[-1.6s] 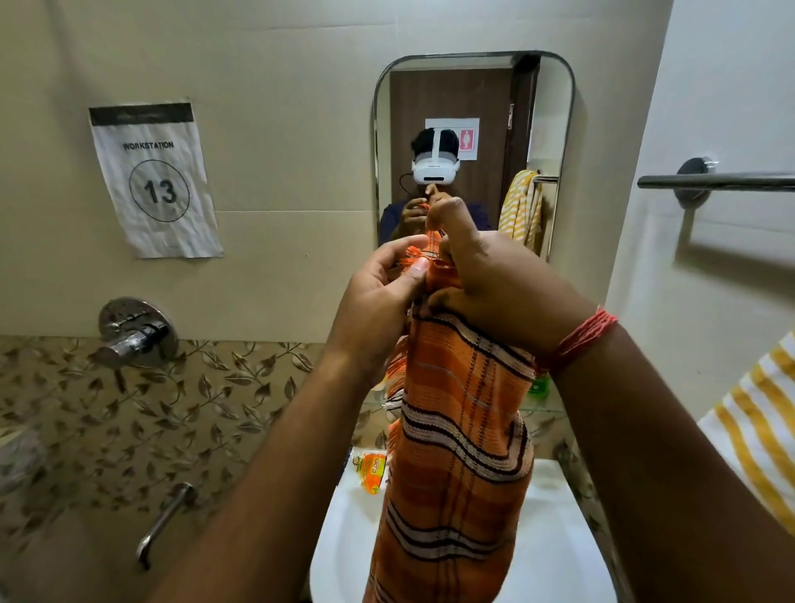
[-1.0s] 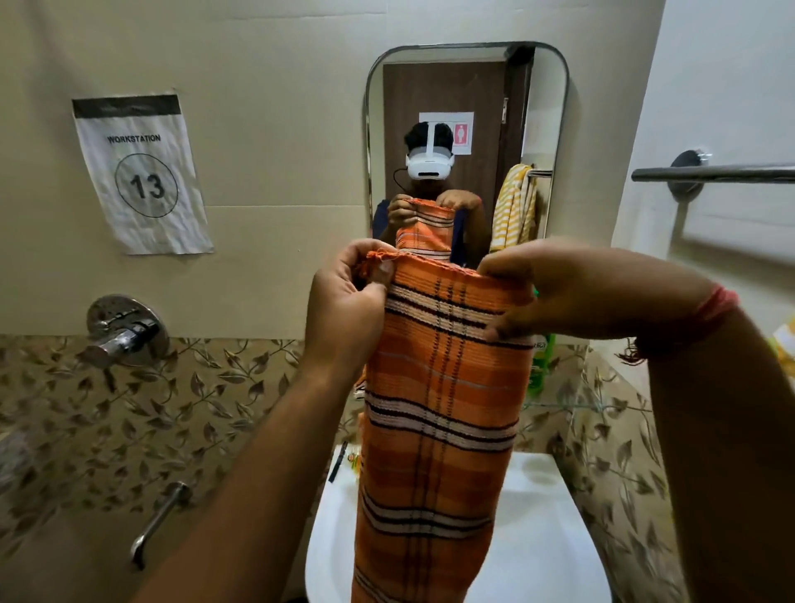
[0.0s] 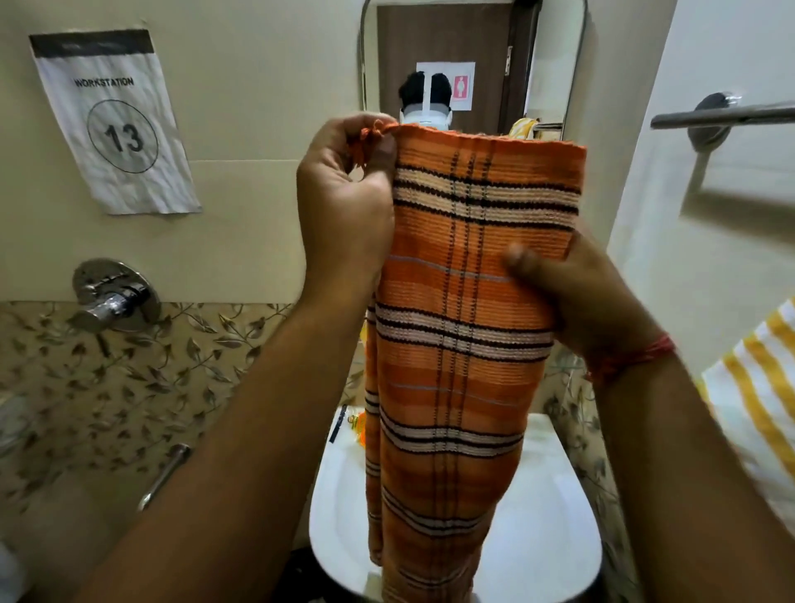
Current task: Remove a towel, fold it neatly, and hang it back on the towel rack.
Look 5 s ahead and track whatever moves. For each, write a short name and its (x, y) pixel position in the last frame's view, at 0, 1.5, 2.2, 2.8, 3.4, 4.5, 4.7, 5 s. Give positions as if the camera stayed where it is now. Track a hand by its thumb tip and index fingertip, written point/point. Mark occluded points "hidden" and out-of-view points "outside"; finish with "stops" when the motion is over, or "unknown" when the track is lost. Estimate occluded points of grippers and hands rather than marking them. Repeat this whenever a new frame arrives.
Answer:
orange plaid towel: (462, 361) (457, 469) (451, 466) (451, 460) (437, 426) (536, 320) (580, 273) (681, 161)
left hand: (388, 136)/(389, 123) (423, 364)/(427, 355) (425, 345)/(403, 339) (429, 376)/(400, 327) (419, 335)/(402, 291) (514, 196)/(510, 187) (551, 165)/(561, 139) (645, 41)/(664, 4)
right hand: (502, 244)/(497, 205) (488, 368)/(503, 317) (486, 398)/(509, 338) (476, 380)/(505, 327) (473, 348)/(511, 288) (604, 230)/(612, 206) (647, 160)/(652, 133) outside

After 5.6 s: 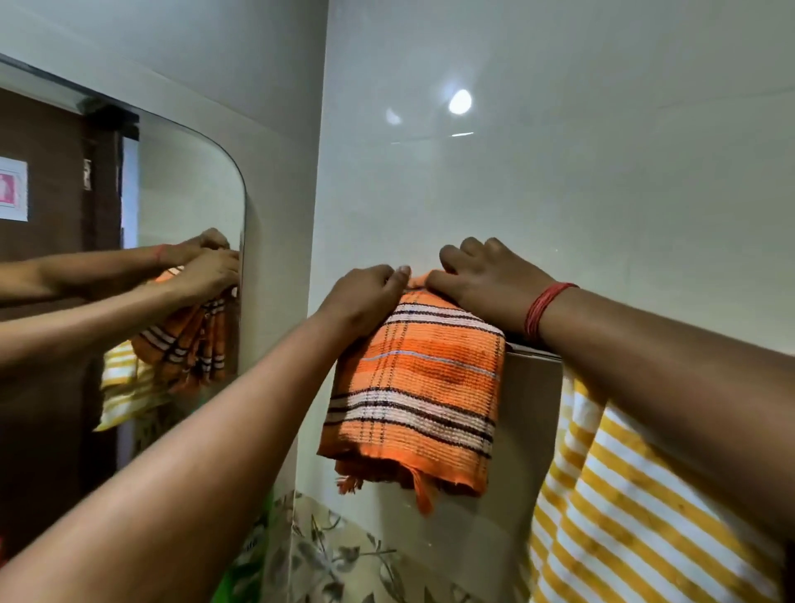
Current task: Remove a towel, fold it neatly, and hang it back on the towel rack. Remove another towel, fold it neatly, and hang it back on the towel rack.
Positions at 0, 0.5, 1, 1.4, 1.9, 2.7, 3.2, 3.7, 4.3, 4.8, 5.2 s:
orange plaid towel: (420, 379) (423, 390) (431, 395) (420, 390) (436, 394) (404, 391) stops
yellow and white striped towel: (634, 510) (634, 510) (634, 510) (634, 510) (634, 510) (717, 578) (712, 521) (632, 575) outside outside outside
left hand: (407, 266)/(394, 294) (409, 291)/(410, 304) (420, 296)/(421, 296) (393, 292)/(385, 324) (426, 330)/(414, 293) (716, 447)/(628, 368) (740, 543)/(739, 507) outside outside unknown
right hand: (445, 300)/(431, 279) (391, 336)/(412, 307) (403, 358)/(410, 334) (429, 374)/(436, 333) (451, 354)/(469, 298) outside (747, 584)/(773, 545) outside outside outside outside

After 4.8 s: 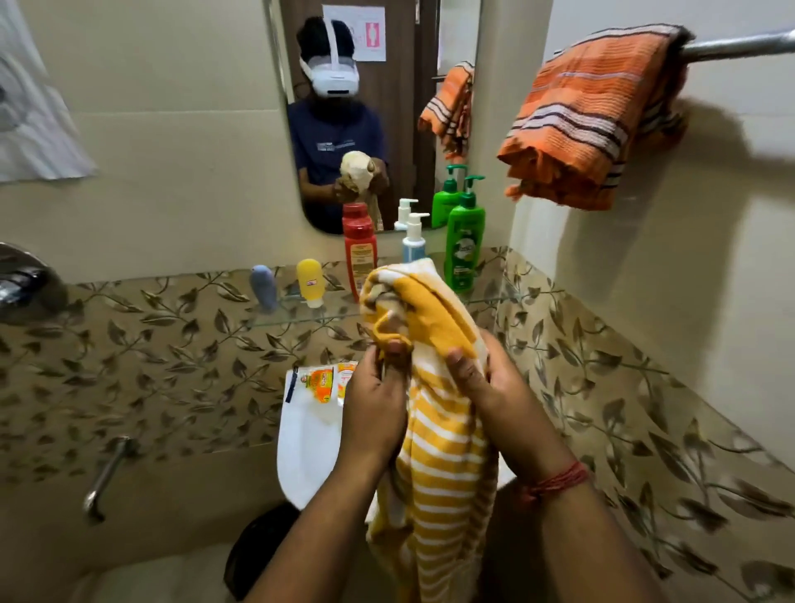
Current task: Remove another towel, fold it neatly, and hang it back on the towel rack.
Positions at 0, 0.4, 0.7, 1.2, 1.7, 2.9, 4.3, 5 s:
yellow and white striped towel: (432, 429) (409, 444) (402, 438) (444, 394) (445, 382) (413, 415) (406, 415) (396, 370)
left hand: (396, 333)/(414, 338) (381, 332)/(385, 342) (376, 281)/(392, 295) (391, 251)/(401, 276) (354, 326)/(362, 339) (416, 305)/(401, 269) (418, 300)/(399, 260) (322, 203)/(324, 209)
right hand: (452, 345)/(447, 323) (404, 314)/(407, 269) (375, 299)/(369, 295) (419, 290)/(416, 286) (471, 237)/(464, 238) (390, 282)/(386, 281) (419, 279)/(415, 275) (459, 282)/(443, 281)

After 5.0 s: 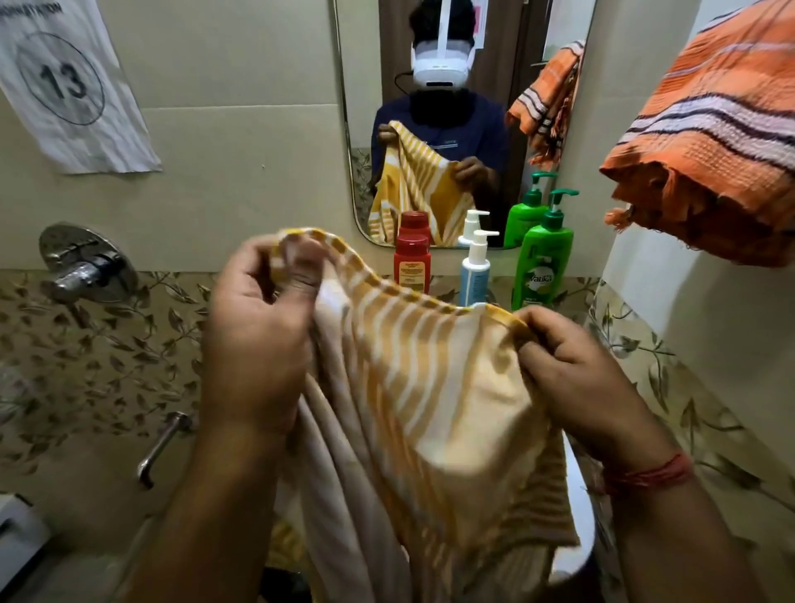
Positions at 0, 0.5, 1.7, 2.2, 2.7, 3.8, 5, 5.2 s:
yellow and white striped towel: (422, 429) (408, 445) (399, 499) (410, 526) (415, 516) (428, 469) (414, 516) (414, 514)
left hand: (315, 238)/(321, 244) (312, 263)/(334, 289) (404, 331)/(416, 345) (443, 351)/(455, 361) (457, 387)/(446, 359) (360, 344)/(370, 328) (395, 346)/(396, 316) (397, 348)/(393, 315)
right hand: (514, 344)/(490, 341) (497, 377)/(500, 396) (507, 377)/(484, 369) (440, 417)/(409, 399) (485, 350)/(483, 358) (484, 335)/(485, 348) (420, 343)/(423, 349) (415, 346)/(422, 342)

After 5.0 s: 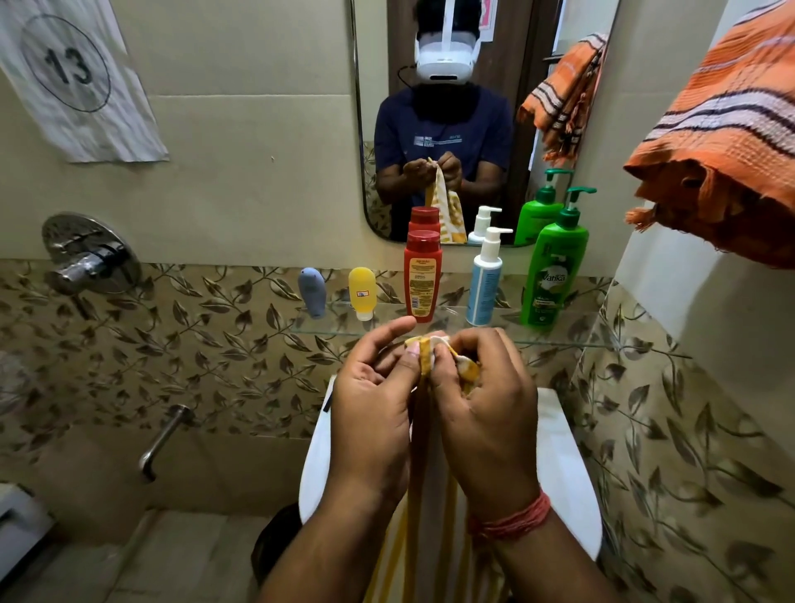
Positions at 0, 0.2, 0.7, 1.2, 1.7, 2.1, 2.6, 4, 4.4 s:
yellow and white striped towel: (435, 522) (435, 520) (435, 511) (433, 474) (411, 467) (414, 468) (403, 463) (427, 489) (436, 490)
left hand: (415, 346)/(415, 315) (417, 349)/(412, 314) (423, 344)/(431, 324) (399, 320)/(424, 309) (338, 311)/(377, 300) (340, 323)/(380, 312) (305, 323)/(335, 301) (442, 350)/(435, 335) (448, 372)/(441, 380)
right hand: (439, 343)/(443, 349) (435, 346)/(442, 343) (436, 343)/(440, 338) (421, 395)/(414, 392) (420, 386)/(409, 404) (413, 378)/(434, 377) (428, 413)/(437, 433) (430, 381)/(448, 405) (444, 376)/(469, 402)

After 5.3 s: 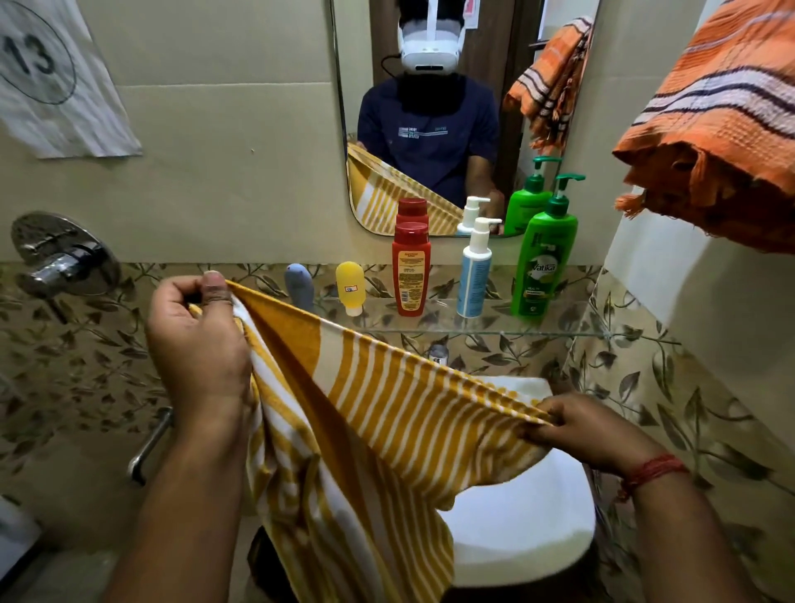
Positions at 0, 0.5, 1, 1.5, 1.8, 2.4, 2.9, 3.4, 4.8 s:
yellow and white striped towel: (366, 429) (371, 432) (368, 431) (377, 451) (398, 468) (402, 483) (401, 484) (413, 497) (386, 516)
left hand: (207, 269)/(214, 288) (206, 277)/(217, 296) (214, 275)/(223, 288) (273, 271)/(280, 288) (384, 278)/(386, 293) (413, 301)/(413, 277) (414, 333)/(404, 318) (409, 345)/(425, 333) (362, 311)/(375, 308)
right hand: (517, 431)/(541, 446) (549, 391)/(545, 395) (538, 394)/(557, 412) (513, 404)/(500, 386) (476, 418)/(445, 398) (415, 355)/(415, 356) (409, 344)/(415, 336) (423, 342)/(439, 341) (401, 373)/(393, 364)

